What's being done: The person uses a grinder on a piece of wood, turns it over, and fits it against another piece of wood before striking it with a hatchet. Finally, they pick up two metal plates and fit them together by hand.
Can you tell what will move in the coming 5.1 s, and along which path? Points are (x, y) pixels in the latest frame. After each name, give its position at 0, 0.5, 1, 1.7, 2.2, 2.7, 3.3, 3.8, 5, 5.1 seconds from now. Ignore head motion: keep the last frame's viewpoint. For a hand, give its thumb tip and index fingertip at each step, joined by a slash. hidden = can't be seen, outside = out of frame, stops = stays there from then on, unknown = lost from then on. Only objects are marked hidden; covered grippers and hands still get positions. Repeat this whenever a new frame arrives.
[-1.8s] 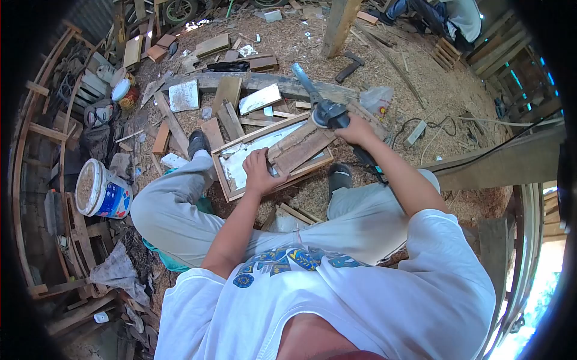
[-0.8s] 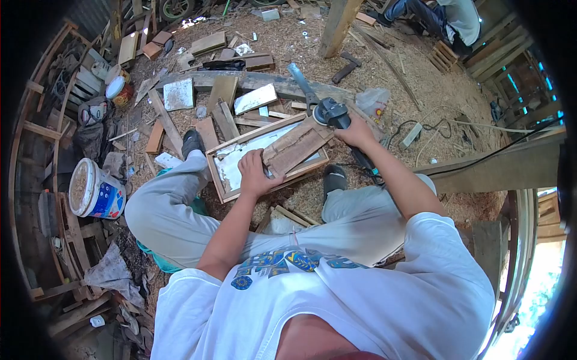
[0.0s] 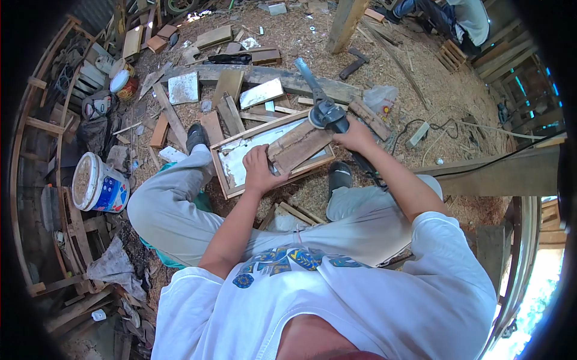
black angle grinder: (344, 134) (349, 130) (355, 128) (350, 125) (347, 124) (344, 128) (343, 128) (350, 123) stops
right hand: (334, 136)/(343, 123) (340, 129)/(349, 117) (345, 126)/(354, 114) (341, 126)/(352, 110) (339, 126)/(349, 110) (341, 133)/(348, 116) (340, 133)/(347, 117) (347, 128)/(356, 110) (345, 133)/(353, 115) (346, 134)/(354, 114)

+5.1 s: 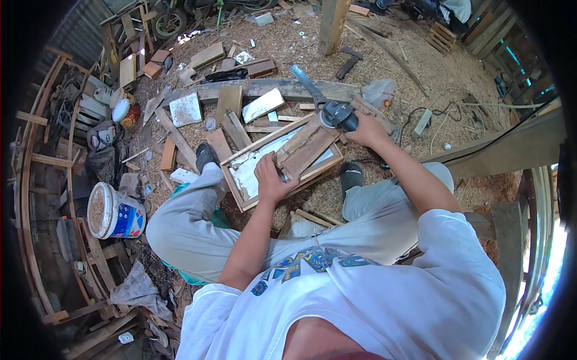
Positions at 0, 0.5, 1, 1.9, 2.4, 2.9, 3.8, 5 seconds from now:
black angle grinder: (352, 126) (350, 125) (357, 125) (362, 140) (383, 134) (362, 138) (375, 138) (374, 148)
wide cracked wooden board: (307, 147) (306, 146) (307, 142) (322, 146) (327, 143) stops
left hand: (296, 176)/(273, 151) (296, 176)/(274, 151) (298, 171)/(276, 142) (322, 164)/(300, 131) (321, 163)/(300, 132) (320, 164)/(301, 131) (330, 169)/(306, 140) (331, 173)/(309, 145)
right hand: (349, 133)/(354, 113) (349, 132)/(353, 110) (352, 131)/(362, 110) (355, 146)/(365, 126) (375, 139)/(386, 123) (356, 144)/(363, 123) (367, 142)/(379, 126) (365, 152)/(373, 137)

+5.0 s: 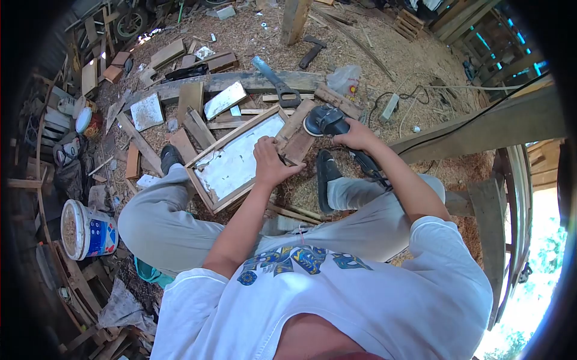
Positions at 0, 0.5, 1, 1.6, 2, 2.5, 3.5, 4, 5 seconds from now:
black angle grinder: (344, 135) (343, 135) (344, 133) (349, 121) (336, 84) (356, 72) (378, 100) (379, 108) (357, 119)
wide cracked wooden board: (298, 133) (297, 134) (297, 133) (303, 134) (336, 145) (336, 145) (336, 145) (287, 135) (281, 136)
left hand: (301, 164)/(276, 137) (300, 163)/(276, 137) (300, 164)/(275, 138) (282, 160)/(259, 135) (297, 131)/(289, 117) (349, 117)/(336, 105) (368, 131)/(363, 107) (281, 163)/(272, 132) (290, 168)/(276, 138)
right hand: (335, 139)/(342, 124) (334, 140)/(340, 125) (334, 138)/(341, 123) (337, 108)/(343, 105) (324, 62)/(325, 70) (347, 45)/(345, 50) (372, 77)/(365, 85) (374, 86)/(366, 95) (348, 91)/(345, 102)

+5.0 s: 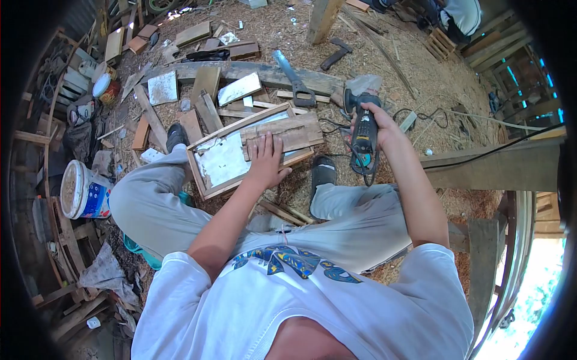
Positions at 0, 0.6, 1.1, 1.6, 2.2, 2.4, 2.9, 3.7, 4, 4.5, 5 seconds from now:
black angle grinder: (364, 131) (352, 125) (346, 122) (367, 121) (389, 132) (387, 140) (384, 128) (360, 118) stops
wide cracked wooden board: (283, 135) (281, 135) (279, 136) (284, 133) (291, 128) (294, 126) (297, 128) (296, 128) (292, 130) (291, 134) (289, 137)
narrow wooden plank: (338, 97) (338, 97) (338, 97) (338, 97) (338, 97) (338, 97) (338, 97) (354, 99) (351, 101) (392, 117) (364, 129)
left hand: (288, 168)/(279, 136) (290, 165)/(279, 136) (244, 135)/(232, 128) (305, 135)/(296, 117) (318, 135)/(305, 109) (319, 137)/(306, 109) (317, 140)/(307, 111) (313, 135)/(306, 112) (299, 133)/(293, 109) (296, 134)/(285, 120) (296, 133)/(284, 122)
right hand: (360, 101)/(355, 111) (346, 100)/(343, 113) (337, 104)/(338, 113) (359, 113)/(363, 114) (381, 123)/(384, 124) (382, 136)/(385, 138) (380, 127)/(385, 131) (358, 113)/(361, 103) (353, 115)/(358, 102) (384, 118)/(389, 116) (357, 124)/(364, 129)

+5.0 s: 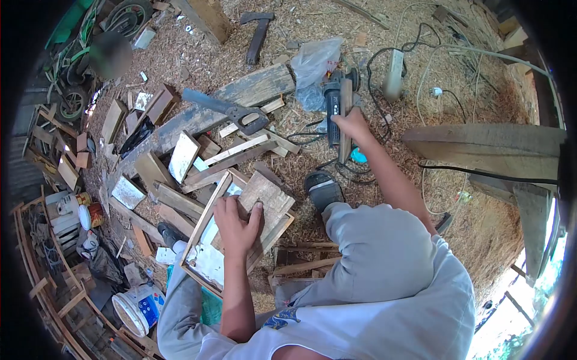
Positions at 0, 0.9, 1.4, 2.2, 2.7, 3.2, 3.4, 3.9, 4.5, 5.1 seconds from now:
wide cracked wooden board: (255, 214) (138, 308) (112, 331) (114, 352) (109, 357) outside (110, 359) outside (121, 347) (127, 333)
narrow wooden plank: (345, 120) (280, 225) outside outside outside outside outside outside (120, 356) (115, 332)
left hand: (259, 205)/(238, 199) (102, 314)/(103, 288) (83, 327)/(64, 313) outside/(59, 318) outside/(67, 334) unknown
right hand: (333, 114)/(345, 110) (181, 175)/(233, 52) (124, 354)/(78, 335) (139, 348)/(94, 343) (152, 348)/(109, 350) (157, 348)/(112, 353) (160, 346)/(115, 349) (166, 352)/(121, 358) (153, 349)/(106, 343) outside/(124, 354)

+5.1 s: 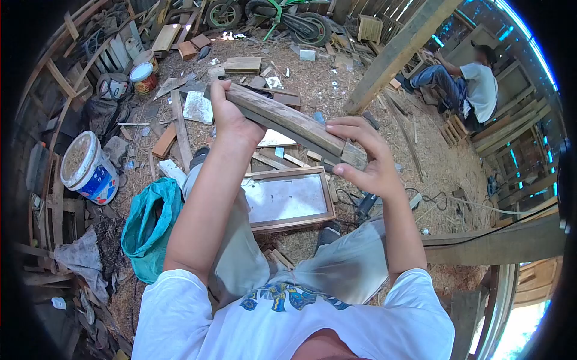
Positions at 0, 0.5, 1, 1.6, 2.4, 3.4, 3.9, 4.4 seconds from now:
wide cracked wooden board: (284, 131) (301, 151) (321, 176) (329, 155) (336, 155) (351, 153) (355, 149) (362, 167)
narrow wooden plank: (286, 118) (298, 131) (305, 146) (327, 128) (329, 106) (288, 151) (286, 169) (306, 165)
left hand: (227, 76)/(248, 74) (247, 98)/(276, 103) (278, 106)/(312, 112) (293, 118)/(310, 123) (312, 117)/(320, 110) (333, 167)/(323, 113) (328, 167)/(323, 126) (346, 176)/(348, 142)
right hand: (333, 163)/(332, 129) (335, 162)/(344, 131) (329, 181)/(344, 154) (341, 157)/(358, 133) (357, 135)/(364, 123) (376, 182)/(377, 179) (366, 194)/(377, 195) (369, 171)/(384, 146)

